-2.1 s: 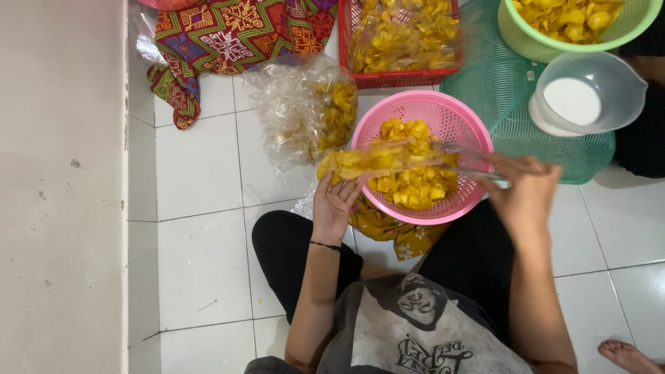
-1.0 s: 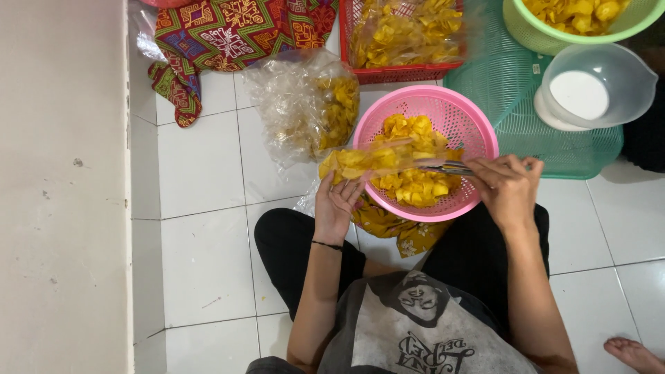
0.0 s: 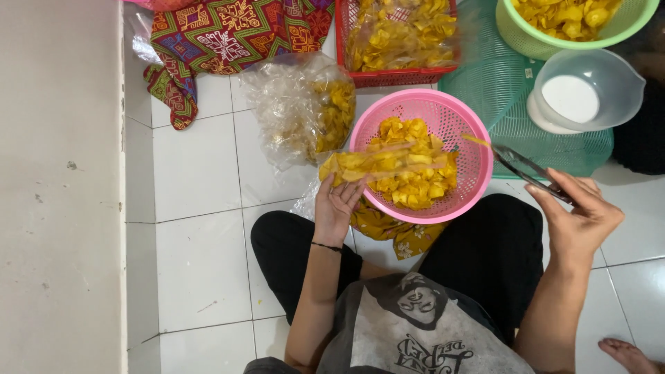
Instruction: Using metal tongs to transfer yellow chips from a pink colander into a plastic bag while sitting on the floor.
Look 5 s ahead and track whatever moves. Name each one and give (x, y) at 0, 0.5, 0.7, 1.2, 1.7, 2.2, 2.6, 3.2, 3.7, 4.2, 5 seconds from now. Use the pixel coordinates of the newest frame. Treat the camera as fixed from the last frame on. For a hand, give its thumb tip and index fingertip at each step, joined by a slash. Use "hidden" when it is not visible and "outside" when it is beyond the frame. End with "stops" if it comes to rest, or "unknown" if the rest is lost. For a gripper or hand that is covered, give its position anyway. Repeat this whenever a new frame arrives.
metal tongs: (530, 171) (473, 172) (455, 175) (462, 179) (453, 167) (496, 160) (464, 170) (482, 166) (508, 176) (452, 173) (439, 176)
right hand: (525, 192)/(550, 170) (496, 185)/(502, 165) (481, 184)/(484, 164) (492, 190)/(488, 168) (483, 178)/(478, 156) (508, 178)/(518, 151) (474, 181)/(476, 163) (490, 182)/(497, 159) (512, 194)/(534, 171) (479, 184)/(479, 166) (446, 193)/(458, 158)

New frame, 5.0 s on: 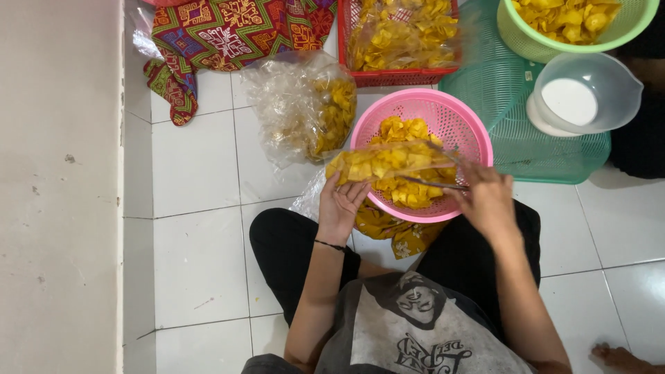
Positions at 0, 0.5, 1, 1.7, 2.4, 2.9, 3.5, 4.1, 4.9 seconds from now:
narrow plastic bag filled with chips: (384, 161) (393, 164) (438, 221) (480, 64) (409, 49) stops
narrow clear plastic bag: hidden hidden hidden (316, 191) (316, 191) (312, 185) (323, 197) (326, 186) (352, 188)
left hand: (337, 169)/(347, 180) (349, 170)/(355, 185) (366, 229)/(383, 218) (318, 212)/(316, 207) (316, 206)/(314, 209) (289, 179)/(290, 176) (330, 211)/(330, 209) (576, 339)/(575, 344) (480, 243)/(484, 228)
right hand: (447, 193)/(460, 157) (422, 193)/(429, 162) (488, 214)/(475, 196) (521, 72)/(514, 68) (462, 52)/(485, 48) (495, 106)/(490, 89) (332, 204)/(334, 207) (345, 174)/(335, 167) (392, 193)/(385, 184)

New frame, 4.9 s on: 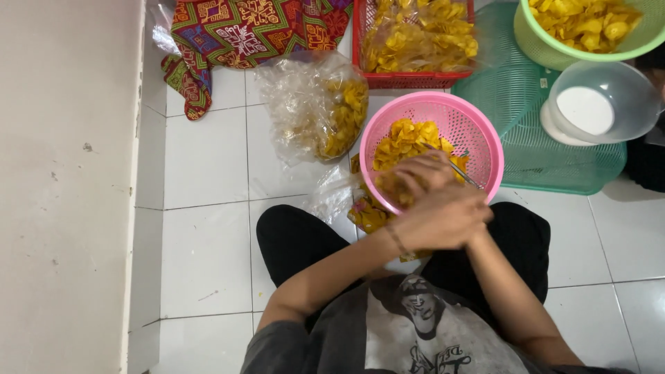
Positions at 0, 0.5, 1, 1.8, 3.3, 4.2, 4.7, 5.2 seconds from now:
narrow clear plastic bag: (359, 182) (422, 190) (416, 199) (408, 230) (407, 223) (399, 227) (400, 227) (408, 217)
left hand: (485, 240)/(490, 225) (369, 179)/(373, 172) (391, 201)/(389, 193) (411, 227)/(409, 223) (401, 217)/(404, 212) (406, 219)/(408, 214) (404, 220)/(406, 216) (384, 222)/(386, 220)
right hand: (397, 188)/(391, 179) (467, 183)/(469, 168) (425, 200)/(434, 166) (412, 225)/(406, 198) (421, 225)/(440, 225) (430, 222)/(428, 218) (427, 226)/(428, 222) (453, 224)/(437, 214)

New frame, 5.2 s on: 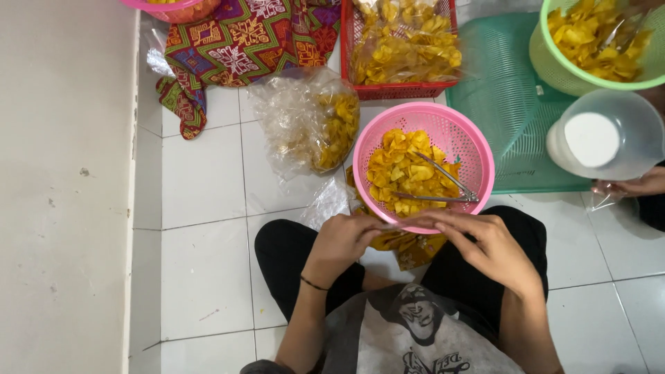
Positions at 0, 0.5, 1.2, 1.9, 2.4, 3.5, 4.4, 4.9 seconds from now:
metal tongs: (442, 186) (442, 186) (442, 186) (442, 186) (442, 186) (442, 186) (442, 178) (441, 163)
narrow clear plastic bag: (400, 225) (404, 207) (392, 165) (399, 188) (393, 186) (378, 174) (367, 181) (347, 181)
left hand: (377, 232)/(379, 229) (324, 219)/(328, 210) (293, 194)/(310, 170) (373, 170)/(360, 137) (380, 183)/(366, 150) (384, 181)/(376, 152) (345, 175)/(328, 146) (323, 179)/(306, 153)
right hand: (443, 231)/(428, 221) (477, 218)/(459, 208) (431, 223)/(414, 200) (436, 250)/(416, 216) (430, 215)/(422, 204) (441, 223)/(415, 199) (435, 201)/(449, 157) (452, 186)/(454, 152)

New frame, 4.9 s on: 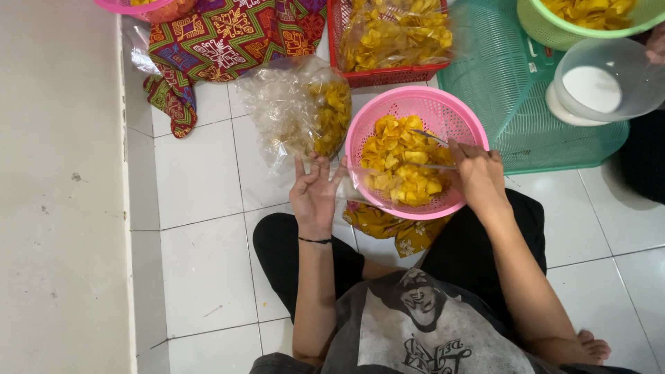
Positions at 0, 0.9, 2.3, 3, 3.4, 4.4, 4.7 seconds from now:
metal tongs: (436, 154) (436, 148) (449, 152) (446, 160) (462, 160) (458, 145) (465, 153)
left hand: (316, 176)/(298, 150) (319, 175)/(303, 154) (314, 176)/(298, 156) (316, 178)/(299, 160) (319, 174)/(309, 157) (319, 178)/(304, 158) (317, 177)/(303, 160)
right hand: (449, 176)/(449, 142) (454, 157)/(446, 145) (465, 162)/(462, 151) (462, 170)/(460, 158) (484, 174)/(480, 152) (471, 155)/(469, 143) (480, 166)/(477, 152)

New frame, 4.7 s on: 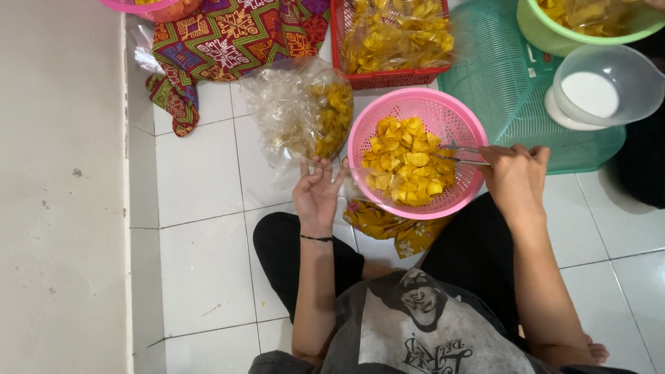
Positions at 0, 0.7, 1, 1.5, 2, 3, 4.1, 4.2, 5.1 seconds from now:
metal tongs: (468, 155) (455, 147) (479, 154) (455, 184) (411, 175) (429, 174) (428, 164) (429, 163) (479, 159)
narrow clear plastic bag: (343, 175) (343, 176) (340, 169) (361, 172) (371, 165) (390, 169) (374, 167) stops
yellow chip: hidden hidden hidden hidden hidden (379, 170) (346, 172) stops
left hand: (321, 176)/(307, 158) (321, 176)/(307, 158) (324, 172)/(309, 151) (339, 165)/(328, 144) (369, 159)/(353, 136) (363, 159)/(354, 140) (324, 165)/(322, 155) stops
right hand: (482, 168)/(479, 153) (470, 154)/(465, 146) (498, 168)/(501, 149) (493, 192)/(482, 172) (437, 180)/(427, 173) (460, 195)/(452, 164) (441, 177)/(439, 163) (442, 178)/(439, 165) (490, 181)/(499, 159)

